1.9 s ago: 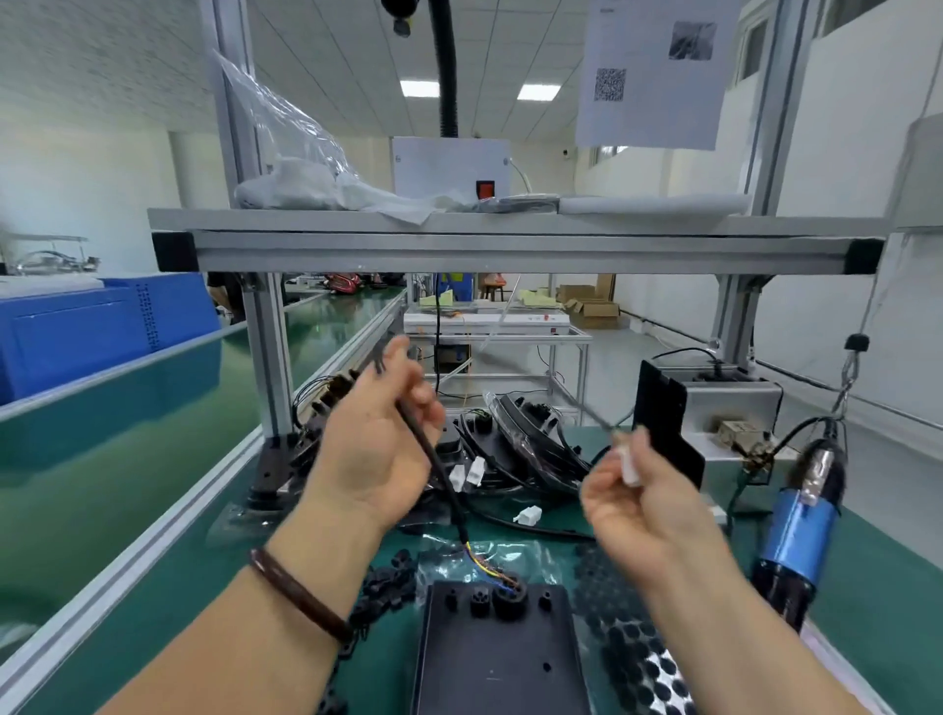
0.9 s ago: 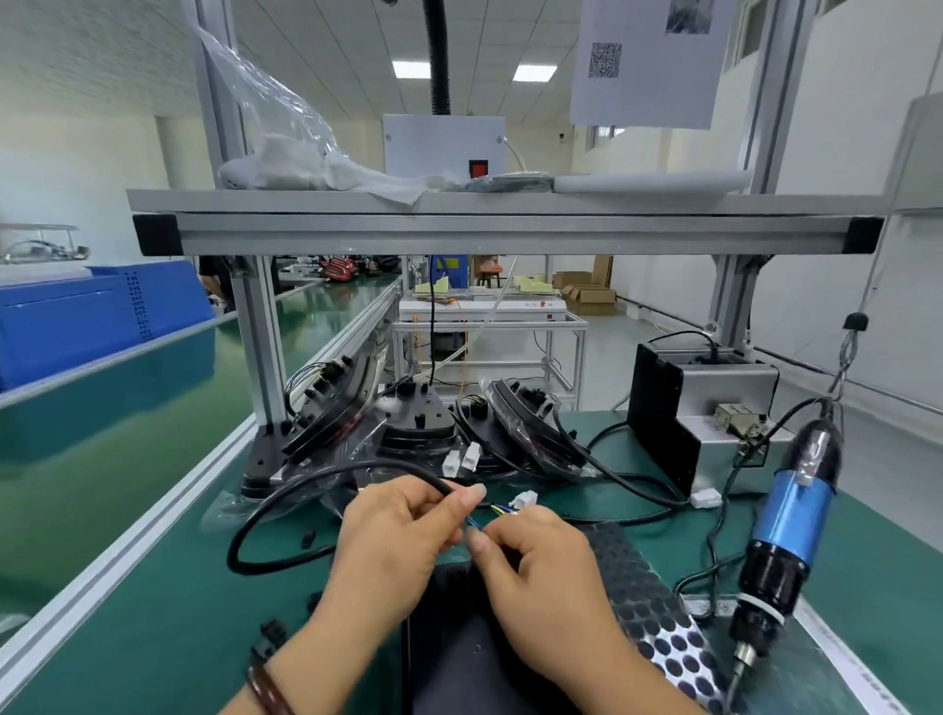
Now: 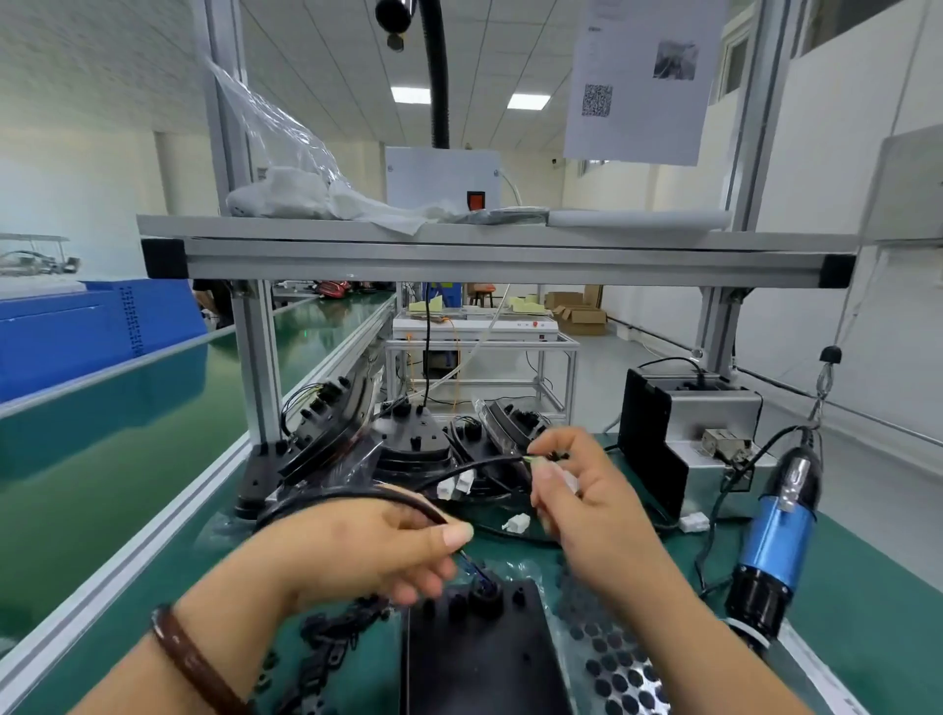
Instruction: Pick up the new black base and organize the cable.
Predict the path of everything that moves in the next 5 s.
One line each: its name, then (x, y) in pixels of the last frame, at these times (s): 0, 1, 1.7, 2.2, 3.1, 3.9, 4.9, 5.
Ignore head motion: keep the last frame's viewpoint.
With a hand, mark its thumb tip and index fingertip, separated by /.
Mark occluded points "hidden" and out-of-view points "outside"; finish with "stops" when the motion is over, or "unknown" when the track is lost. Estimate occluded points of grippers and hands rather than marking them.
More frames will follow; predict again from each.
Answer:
black plastic base: (480, 666) (477, 580) (472, 611) (465, 627) (467, 644) (462, 665) (475, 713) (475, 713)
black sleeved cable: (295, 501) (304, 359) (360, 328) (441, 339) (491, 328) (230, 565) outside (211, 705)
left hand: (477, 535)/(471, 550) (498, 153)/(490, 157) (444, 220)/(456, 253) (437, 333)/(405, 366) (493, 327)/(459, 349) (190, 344)/(235, 369) (216, 518)/(199, 464) (307, 472)/(332, 433)
right hand: (528, 462)/(521, 453) (583, 143)/(581, 146) (731, 221)/(755, 211) (768, 301)/(783, 302) (660, 313)/(680, 324) (423, 573)/(420, 578) (466, 531)/(455, 533) (453, 541)/(446, 543)

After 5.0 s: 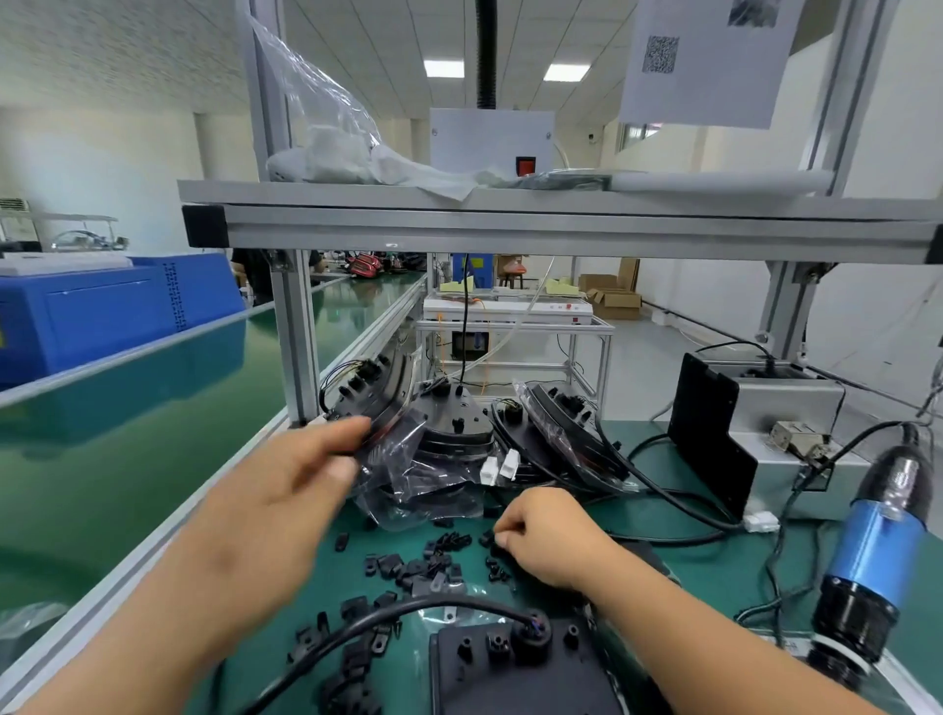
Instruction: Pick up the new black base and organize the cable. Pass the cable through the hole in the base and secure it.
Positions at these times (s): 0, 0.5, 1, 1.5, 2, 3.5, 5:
black sleeved cable: (258, 699) (185, 642) (176, 681) (178, 699) (181, 693) (189, 692) (191, 693)
small black cable clamp: hidden hidden hidden (492, 587) (500, 612) stops
small black screw: (491, 537) (491, 514) (506, 563) (508, 555) (501, 587) (506, 591) (497, 598)
left hand: (354, 453)/(380, 412) (520, 611)/(518, 574) (507, 582)/(510, 579) (507, 583)/(502, 582) (491, 620)/(500, 614) (490, 617)/(497, 602) (496, 623)/(495, 610)
right hand: (497, 529)/(489, 530) (497, 515)/(497, 513) (511, 551)/(498, 544) (520, 547)/(497, 551) (504, 582)/(503, 586) (505, 587)/(512, 596) (494, 613)/(501, 603)

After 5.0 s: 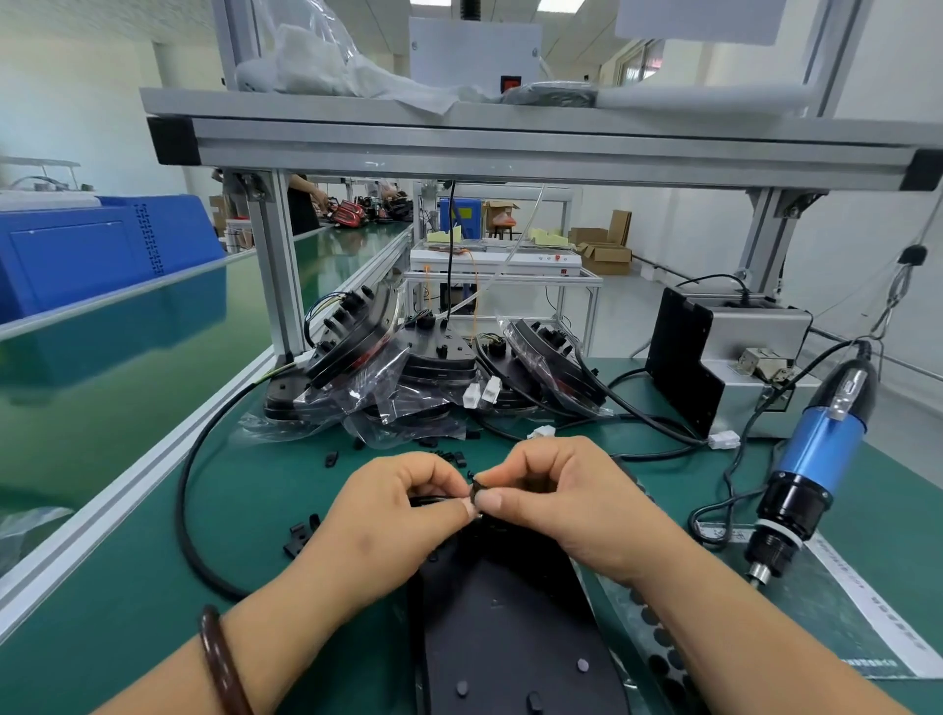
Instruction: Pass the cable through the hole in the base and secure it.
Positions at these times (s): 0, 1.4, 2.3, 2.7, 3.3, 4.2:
black sleeved cable: (194, 566) (187, 564) (186, 551) stops
small black cable clamp: (474, 501) (467, 499) (479, 524) (478, 523) (472, 509) hidden
small black screw: hidden hidden (498, 464) (497, 465) (459, 482) (454, 499)
left hand: (473, 508)/(472, 500) (461, 491)/(464, 471) (474, 509)/(491, 496) (477, 507)/(492, 492) (474, 491)/(486, 499) (471, 490)/(481, 473)
right hand: (472, 500)/(477, 492) (470, 504)/(464, 506) (571, 462)/(557, 462) (512, 457)/(510, 462) (475, 498)/(474, 505) (466, 517)/(469, 519)

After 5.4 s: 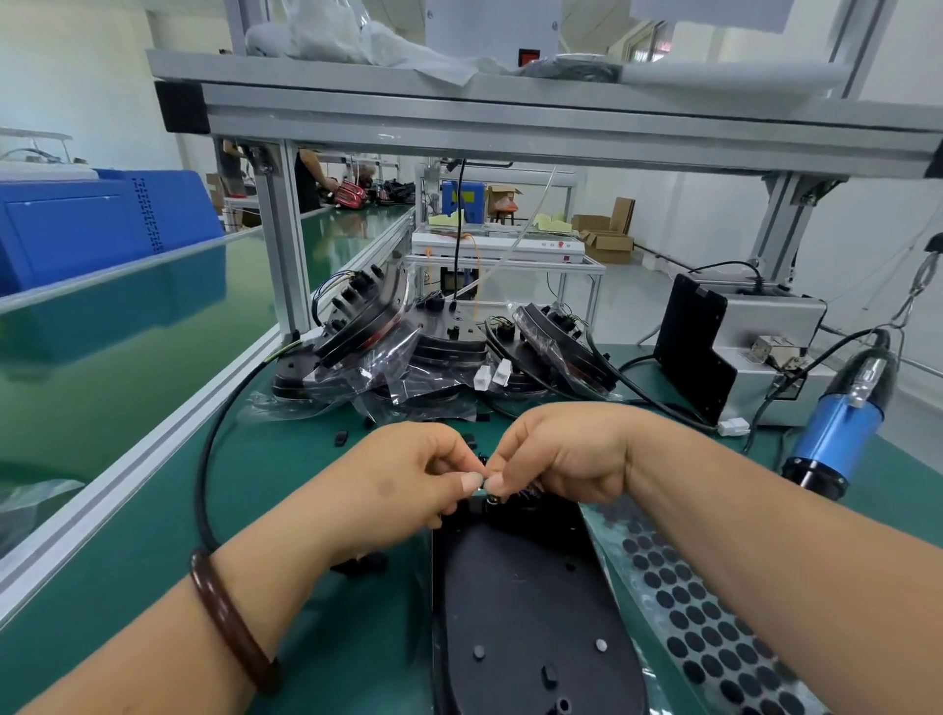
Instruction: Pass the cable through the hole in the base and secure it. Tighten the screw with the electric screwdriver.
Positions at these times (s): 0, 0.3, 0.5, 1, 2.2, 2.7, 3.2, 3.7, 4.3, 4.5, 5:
blue and black electric screwdriver: (837, 433) (837, 433) (837, 433) (837, 433) (837, 433) (837, 433) (886, 375) (676, 330) (644, 296) (620, 284) (589, 293)
left hand: (481, 473)/(485, 485) (480, 478)/(483, 490) (477, 475)/(483, 485) (493, 486)/(497, 486) (501, 507)/(519, 487) (502, 510)/(502, 495) (505, 513)/(511, 483) (506, 510)/(513, 484) (510, 511)/(507, 468) (507, 514)/(504, 488) (509, 514)/(508, 469)
right hand: (493, 500)/(496, 496) (494, 503)/(495, 497) (494, 500)/(495, 493) (485, 492)/(489, 470) (507, 516)/(488, 508) (907, 412)/(864, 435) (885, 372)/(840, 378) (663, 299)/(633, 309) (585, 277)/(587, 256) (547, 274)/(574, 263) (514, 277)/(555, 272)

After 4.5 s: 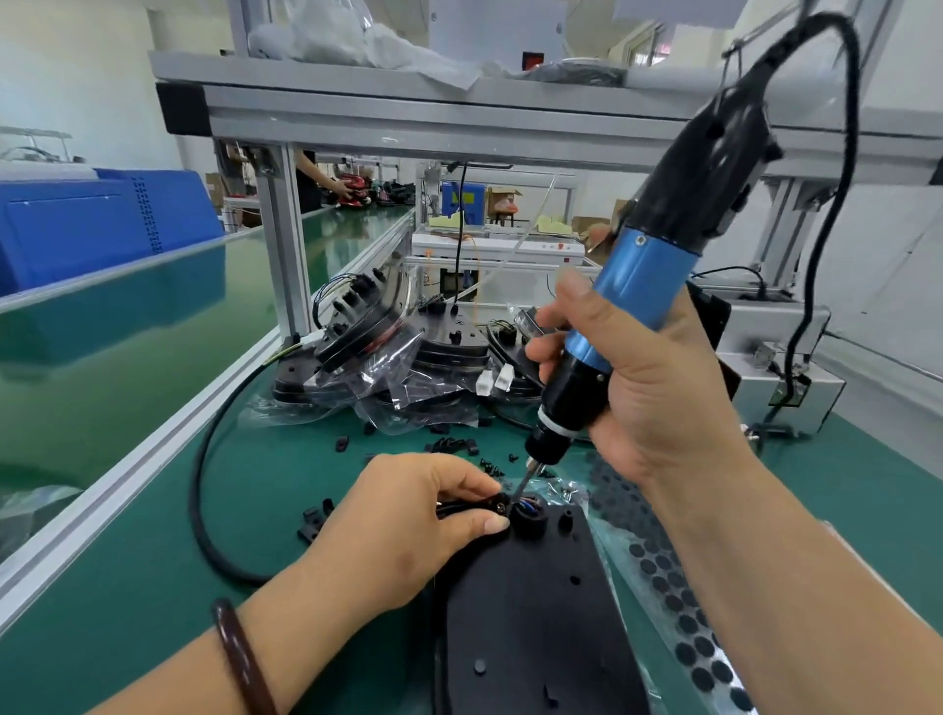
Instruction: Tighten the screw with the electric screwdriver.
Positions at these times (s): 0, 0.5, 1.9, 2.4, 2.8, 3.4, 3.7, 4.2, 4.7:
black plastic base: (530, 615) (530, 615) (530, 615) (530, 615) (530, 615) (527, 618) (536, 613) (544, 601) (544, 601)
blue and black electric screwdriver: (631, 295) (598, 304) (544, 299) (549, 302) (551, 301) (556, 311) (556, 308) (542, 305) (719, 241)
left hand: (511, 524)/(508, 498) (513, 524)/(513, 478) (512, 522)/(515, 482) (511, 527)/(512, 490) (506, 527)/(518, 488) (510, 525)/(522, 486) stops
right hand: (556, 283)/(582, 272) (521, 286)/(563, 281) (458, 309)/(502, 271) (469, 319)/(484, 269) (472, 322)/(496, 289) (522, 272)/(480, 274) (507, 293)/(489, 277) (479, 305)/(490, 300) (709, 176)/(650, 212)

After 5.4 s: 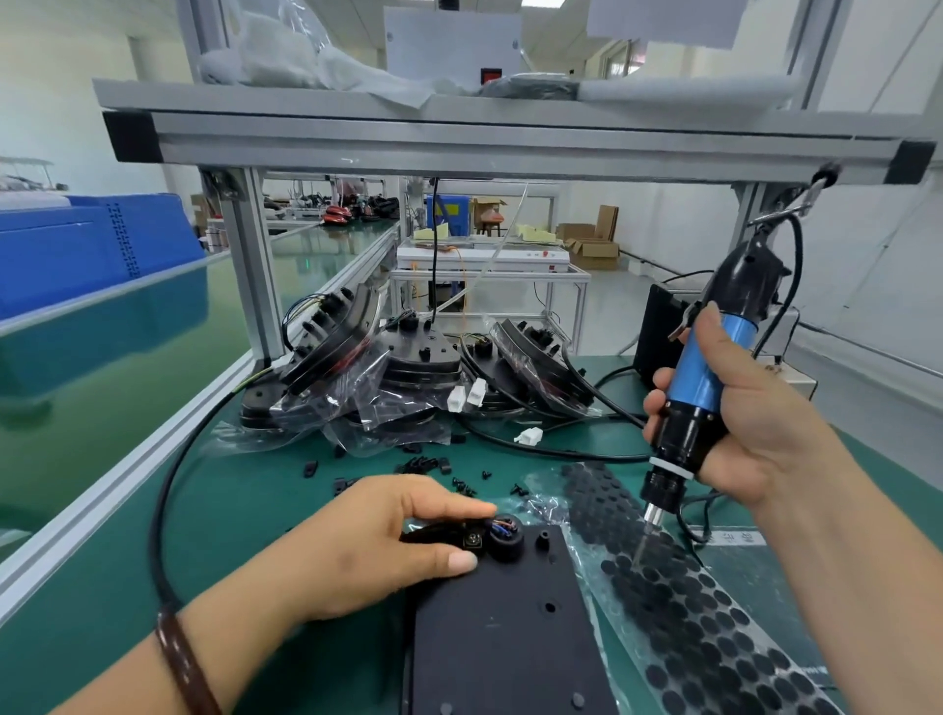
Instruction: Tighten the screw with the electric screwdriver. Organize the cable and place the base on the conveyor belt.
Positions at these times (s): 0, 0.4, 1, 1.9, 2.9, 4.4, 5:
black sleeved cable: (162, 585) (163, 585) (167, 587) (164, 591) (162, 551) stops
blue and black electric screwdriver: (709, 366) (734, 373) (762, 391) (764, 400) (811, 414) stops
clear sheet of black round pads: (670, 601) (670, 601) (670, 601) (670, 601) (618, 572) (626, 571) (620, 576)
left hand: (482, 561)/(509, 500) (485, 554)/(507, 498) (484, 556)/(506, 500) (484, 560)/(507, 503) (546, 444)/(553, 451) (553, 406)/(561, 389) (559, 453)/(573, 445)
right hand: (700, 307)/(676, 341) (727, 320)/(696, 357) (759, 341)/(733, 381) (774, 347)/(744, 387) (591, 465)/(583, 454) (605, 437)/(596, 454) (590, 453)/(586, 470)

